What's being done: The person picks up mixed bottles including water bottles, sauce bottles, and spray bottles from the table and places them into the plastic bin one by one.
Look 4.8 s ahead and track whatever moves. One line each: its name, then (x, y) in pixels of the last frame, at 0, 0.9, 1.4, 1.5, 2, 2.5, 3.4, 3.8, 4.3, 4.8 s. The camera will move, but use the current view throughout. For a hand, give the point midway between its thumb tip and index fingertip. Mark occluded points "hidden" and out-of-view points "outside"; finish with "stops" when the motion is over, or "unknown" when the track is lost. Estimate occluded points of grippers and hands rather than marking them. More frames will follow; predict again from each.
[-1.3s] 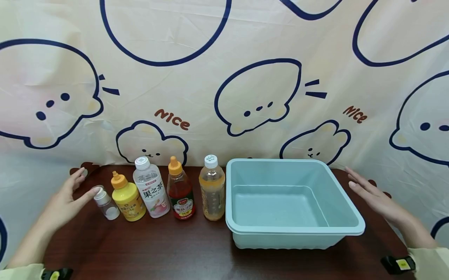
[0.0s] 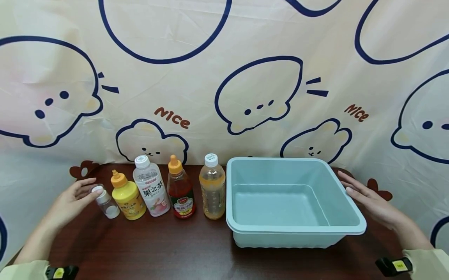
small clear bottle with white cap: (106, 201) (106, 201) (106, 202) (106, 202) (105, 202) (99, 203) (82, 197) (85, 196) (94, 196) (108, 199)
left hand: (94, 184) (94, 186) (96, 189) (95, 189) (96, 188) (87, 191) (66, 181) (69, 179) (80, 178) (99, 182)

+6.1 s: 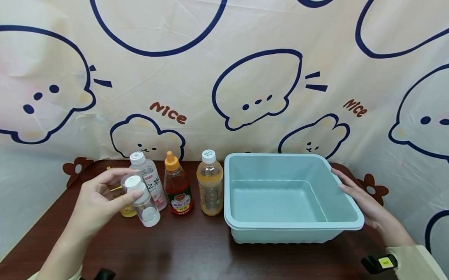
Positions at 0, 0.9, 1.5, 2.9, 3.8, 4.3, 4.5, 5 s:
small clear bottle with white cap: (142, 201) (165, 200) (178, 201) (199, 194) (220, 187) (231, 186) (232, 185) (238, 186)
left hand: (134, 181) (158, 179) (173, 181) (193, 175) (215, 167) (228, 169) (229, 169) (234, 171)

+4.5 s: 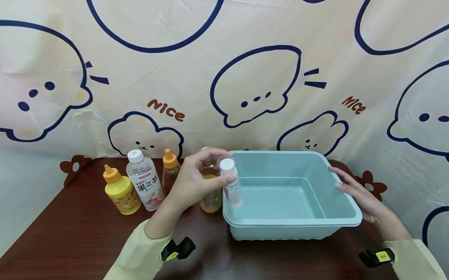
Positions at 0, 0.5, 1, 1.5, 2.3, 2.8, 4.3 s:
small clear bottle with white cap: (231, 183) (237, 184) (240, 187) (242, 189) (245, 190) (246, 194) (247, 197)
left hand: (228, 167) (233, 169) (237, 173) (239, 175) (244, 178) (245, 181) (247, 186)

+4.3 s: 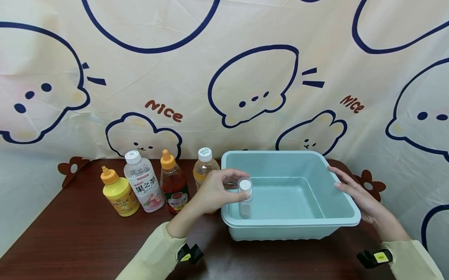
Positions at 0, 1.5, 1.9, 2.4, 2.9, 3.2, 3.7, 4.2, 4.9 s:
small clear bottle with white cap: (245, 198) (248, 204) (250, 205) (252, 206) stops
left hand: (245, 186) (249, 195) (251, 198) (253, 201) (254, 201) (254, 202) (253, 204) stops

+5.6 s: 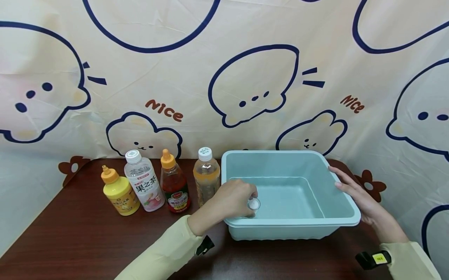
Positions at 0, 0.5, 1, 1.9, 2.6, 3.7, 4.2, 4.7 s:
left hand: (250, 206) (250, 205) (253, 202) (251, 195) (244, 191) (228, 186) (222, 186) (215, 186)

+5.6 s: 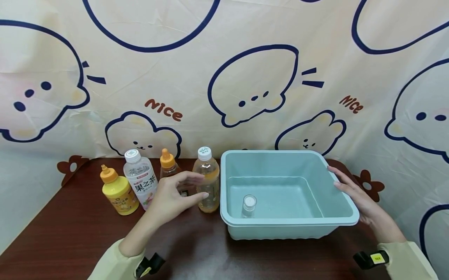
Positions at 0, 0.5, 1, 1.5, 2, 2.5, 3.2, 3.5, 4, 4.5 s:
left hand: (201, 186) (192, 186) (186, 186) (174, 185) (166, 183) (154, 182) (141, 180) (134, 179) (120, 177) (112, 175)

